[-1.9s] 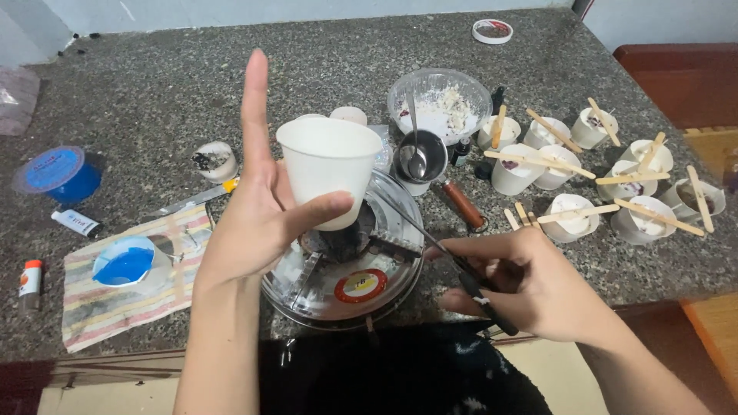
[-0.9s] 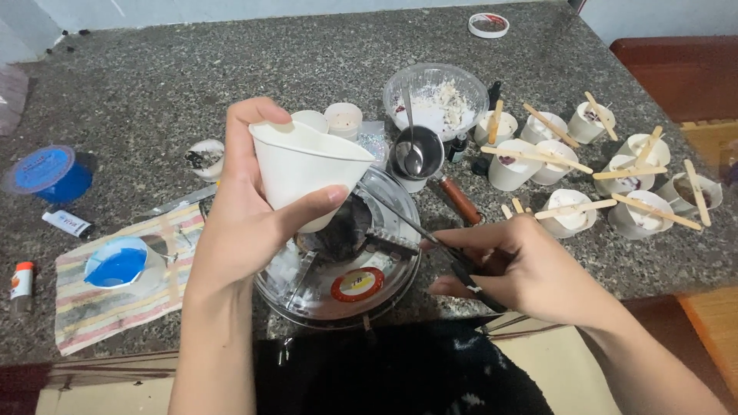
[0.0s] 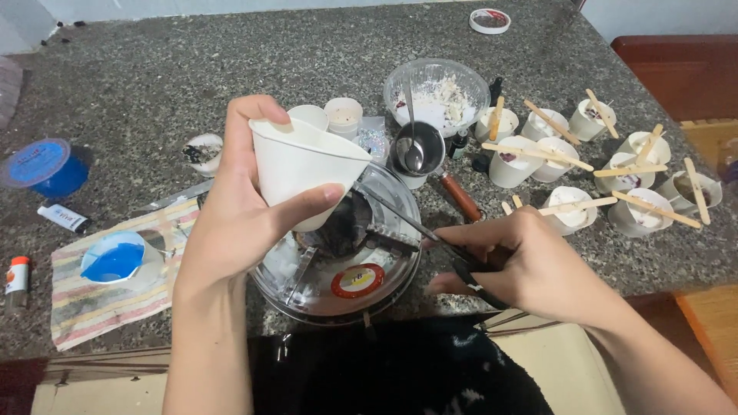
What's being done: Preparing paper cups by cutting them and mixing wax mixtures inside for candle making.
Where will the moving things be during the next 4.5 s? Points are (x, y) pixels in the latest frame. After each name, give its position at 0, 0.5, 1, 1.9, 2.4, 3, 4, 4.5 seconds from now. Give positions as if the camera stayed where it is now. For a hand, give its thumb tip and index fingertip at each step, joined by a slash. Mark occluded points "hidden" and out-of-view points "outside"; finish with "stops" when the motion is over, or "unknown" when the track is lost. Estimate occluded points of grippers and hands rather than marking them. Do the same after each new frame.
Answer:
white paper cup: (306, 172) (304, 173) (305, 174) (305, 171) (318, 179) (321, 181) (316, 173) (326, 181)
left hand: (336, 190)/(283, 125) (335, 190)/(281, 125) (331, 191)/(283, 127) (315, 172)/(293, 113) (338, 198)/(325, 97) (346, 210)/(339, 118) (338, 185)/(305, 114) (349, 194)/(313, 125)
right hand: (434, 288)/(430, 242) (429, 293)/(429, 236) (435, 282)/(434, 237) (447, 304)/(436, 275) (438, 299)/(424, 277) (430, 298)/(424, 282) (437, 290)/(434, 272) (414, 297)/(407, 262)

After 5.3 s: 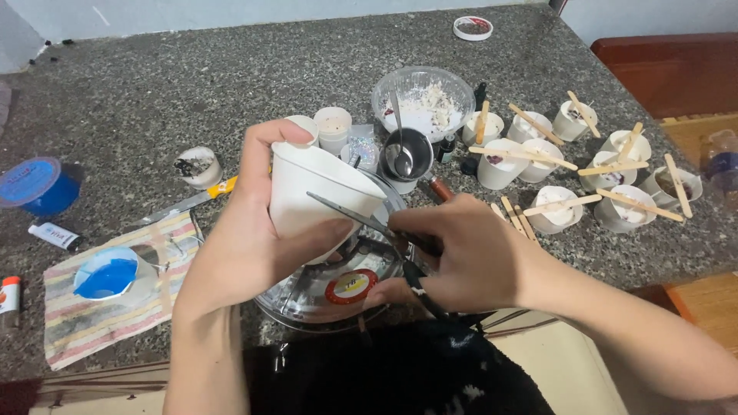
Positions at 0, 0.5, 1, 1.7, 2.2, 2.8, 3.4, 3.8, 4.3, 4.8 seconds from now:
white paper cup: (319, 201) (314, 202) (313, 203) (288, 184) (293, 184) (301, 185) (297, 186) (291, 182) (301, 181) (313, 183)
black-handled scissors: (389, 235) (386, 236) (385, 239) (431, 242) (427, 250) (426, 250) (426, 250) (433, 246) stops
left hand: (349, 228)/(306, 144) (345, 228)/(299, 148) (343, 230)/(296, 147) (310, 196)/(277, 129) (304, 190)/(295, 135) (303, 185)/(318, 154) (316, 195)/(297, 145) (292, 185)/(302, 141) (338, 209)/(314, 133) (331, 200)/(339, 142)
right hand: (372, 303)/(404, 267) (371, 308)/(426, 268) (373, 306)/(420, 271) (447, 306)/(457, 287) (430, 306)/(461, 290) (432, 309)/(461, 296) (409, 295)/(444, 302) (440, 306)/(463, 303) (433, 301)/(454, 302) (431, 301)/(455, 301)

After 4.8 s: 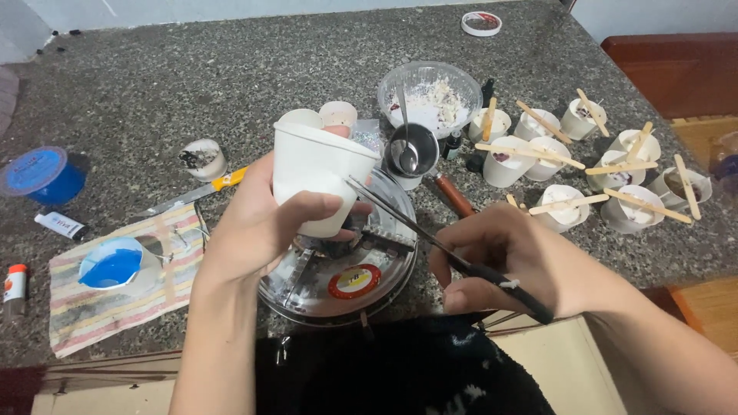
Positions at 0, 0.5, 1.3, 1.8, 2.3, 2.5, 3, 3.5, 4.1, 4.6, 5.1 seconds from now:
white paper cup: (319, 179) (311, 181) (322, 192) (323, 188) (324, 188) (325, 186) (321, 184) (320, 183) (298, 175) (343, 195) (346, 195)
black-handled scissors: (443, 248) (438, 244) (427, 243) (426, 239) (426, 235) (427, 235) (436, 236) (429, 234) (470, 251) (426, 159) (417, 158)
left hand: (337, 197)/(346, 138) (336, 210)/(334, 146) (334, 214)/(352, 145) (338, 207)/(345, 142) (337, 207)/(345, 143) (340, 206)/(347, 143) (335, 199)/(337, 134) (333, 199)/(337, 137) (302, 191)/(313, 130) (356, 225)/(367, 140) (363, 226)/(367, 143)
right hand: (437, 301)/(460, 301) (421, 287)/(460, 292) (421, 304)/(424, 277) (415, 291)/(432, 281) (423, 293)/(429, 274) (424, 295)/(428, 272) (433, 294)/(417, 260) (420, 289)/(421, 267) (441, 294)/(449, 269) (390, 225)/(401, 202) (386, 221)/(404, 212)

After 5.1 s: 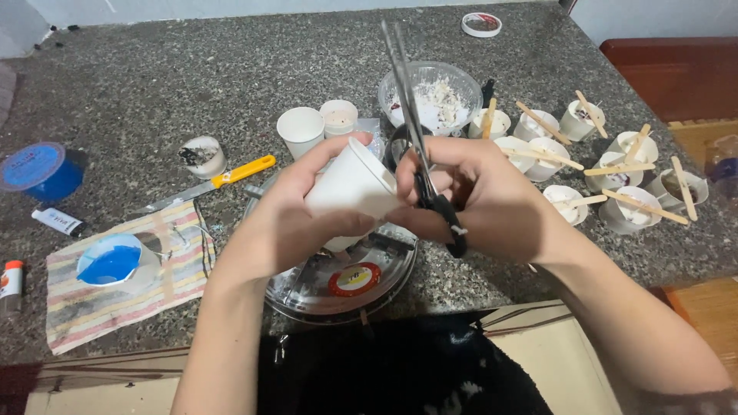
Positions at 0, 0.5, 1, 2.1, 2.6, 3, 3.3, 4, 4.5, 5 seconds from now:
white paper cup: (349, 193) (358, 180) (364, 176) (365, 168) (370, 166) (367, 162) (366, 164) (364, 167) (367, 176) (365, 211)
black-handled scissors: (421, 156) (448, 149) (449, 143) (455, 138) (466, 110) (464, 111) (464, 110) (463, 108) (529, 132) (506, 239)
left hand: (366, 224)/(370, 141) (371, 204)/(363, 140) (366, 185)/(367, 138) (354, 155)/(364, 123) (366, 164)/(358, 122) (374, 171)/(354, 122) (375, 177)/(363, 133) (378, 170)/(368, 142) (362, 190)/(348, 136) (336, 232)/(330, 208)
right hand: (390, 219)/(407, 209) (397, 208)/(415, 180) (399, 208)/(417, 161) (401, 207)/(409, 171) (404, 175)/(399, 96) (396, 173)/(390, 107) (394, 179)/(390, 115) (390, 171)/(388, 121) (421, 245)/(409, 127) (391, 267)/(386, 167)

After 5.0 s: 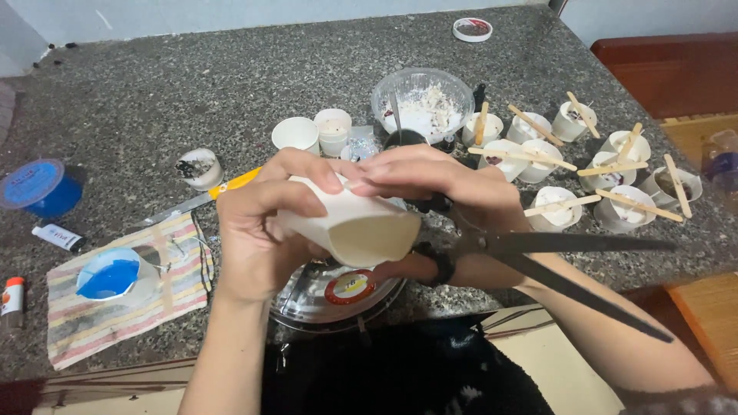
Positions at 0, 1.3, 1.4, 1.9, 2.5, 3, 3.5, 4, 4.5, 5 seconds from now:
white paper cup: (355, 219) (338, 167) (338, 172) (286, 158) (316, 173) (315, 177) (316, 176) (313, 177) stops
black-handled scissors: (494, 243) (475, 157) (476, 157) (430, 178) (386, 203) (388, 206) (390, 209) (388, 211) (384, 204) (378, 209)
left hand: (326, 241)/(321, 217) (393, 200)/(276, 82) (383, 207)/(345, 124) (332, 178)/(309, 141) (355, 206)/(339, 141) (356, 208)/(333, 146) (359, 212)/(340, 145) (359, 213)/(344, 155) (349, 196)/(335, 140) (346, 199)/(330, 141)
right hand: (382, 273)/(374, 175) (392, 192)/(409, 187) (388, 197)/(402, 196) (420, 216)/(410, 190) (378, 272)/(395, 235) (386, 271)/(400, 238) (395, 274)/(416, 240) (395, 273)/(429, 241) (383, 238)/(398, 247) (375, 257)/(407, 242)

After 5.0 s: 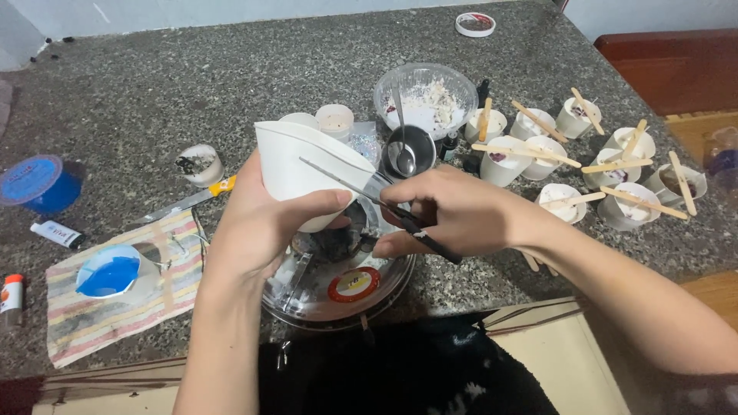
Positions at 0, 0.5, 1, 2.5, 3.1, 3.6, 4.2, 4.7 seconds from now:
white paper cup: (310, 174) (309, 174) (282, 162) (285, 179) (347, 209) (424, 226) (209, 138) (192, 150)
black-handled scissors: (381, 205) (380, 207) (416, 220) (455, 226) (437, 225) (444, 241) stops
left hand: (348, 195)/(332, 137) (350, 197)/(333, 138) (320, 186)/(291, 129) (344, 221)/(299, 124) (380, 238)/(368, 160) (446, 275)/(436, 162) (268, 169)/(167, 85) (210, 190)/(211, 119)
right hand: (378, 254)/(409, 239) (375, 258)/(421, 236) (408, 265)/(418, 257) (460, 250)/(469, 266) (474, 256)/(433, 240) (459, 167)/(373, 167) (404, 120)/(374, 125) (481, 104)/(474, 100)

